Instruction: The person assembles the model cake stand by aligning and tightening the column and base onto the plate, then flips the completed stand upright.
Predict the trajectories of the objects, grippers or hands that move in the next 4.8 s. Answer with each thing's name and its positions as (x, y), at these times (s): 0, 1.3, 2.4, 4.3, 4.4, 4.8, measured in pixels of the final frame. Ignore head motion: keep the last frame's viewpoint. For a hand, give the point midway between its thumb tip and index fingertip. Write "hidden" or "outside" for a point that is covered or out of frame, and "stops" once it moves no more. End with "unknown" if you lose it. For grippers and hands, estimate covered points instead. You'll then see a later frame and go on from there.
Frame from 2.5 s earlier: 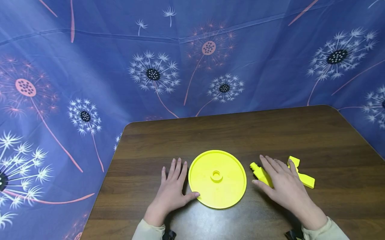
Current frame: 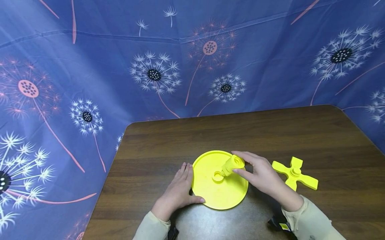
yellow threaded column: (232, 165) (217, 171) stops
right hand: (237, 162) (218, 168) (218, 170) (220, 166) stops

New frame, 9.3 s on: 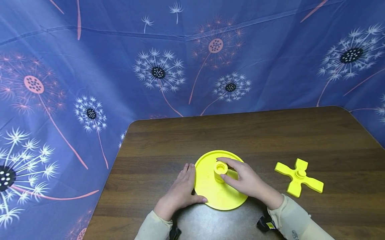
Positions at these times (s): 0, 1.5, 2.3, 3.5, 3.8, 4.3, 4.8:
right hand: (222, 169) (222, 169) (223, 172) (223, 169) (223, 169) (256, 167) (313, 171)

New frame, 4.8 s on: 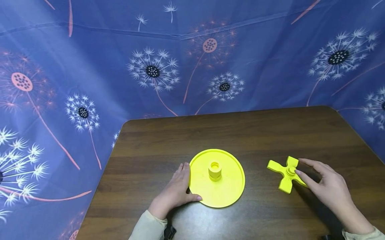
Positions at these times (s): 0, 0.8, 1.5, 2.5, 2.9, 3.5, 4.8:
yellow cross-shaped base: (290, 173) (290, 173) (282, 165) (240, 162) (227, 163) (213, 158) (214, 164)
right hand: (303, 168) (315, 184) (298, 163) (248, 153) (229, 157) (212, 169) (225, 153)

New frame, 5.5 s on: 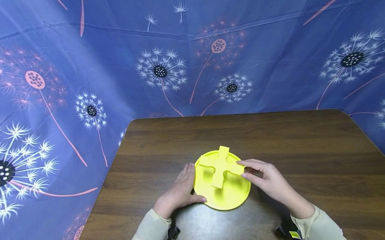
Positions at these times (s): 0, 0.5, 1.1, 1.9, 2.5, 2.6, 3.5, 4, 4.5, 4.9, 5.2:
right hand: (244, 171) (233, 185) (246, 162) (244, 175) (233, 187) (233, 186) (244, 165) (241, 177) (232, 185) (229, 185) (241, 172)

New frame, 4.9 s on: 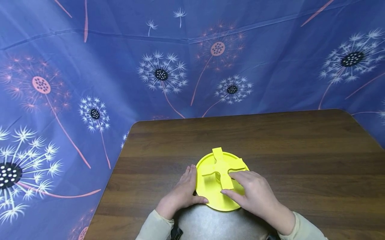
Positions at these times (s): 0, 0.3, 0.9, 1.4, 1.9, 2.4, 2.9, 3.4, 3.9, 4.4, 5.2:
right hand: (230, 186) (241, 173) (249, 167) (244, 178) (241, 181) (240, 182) (239, 184) (241, 184) (249, 174) (251, 179) (250, 182)

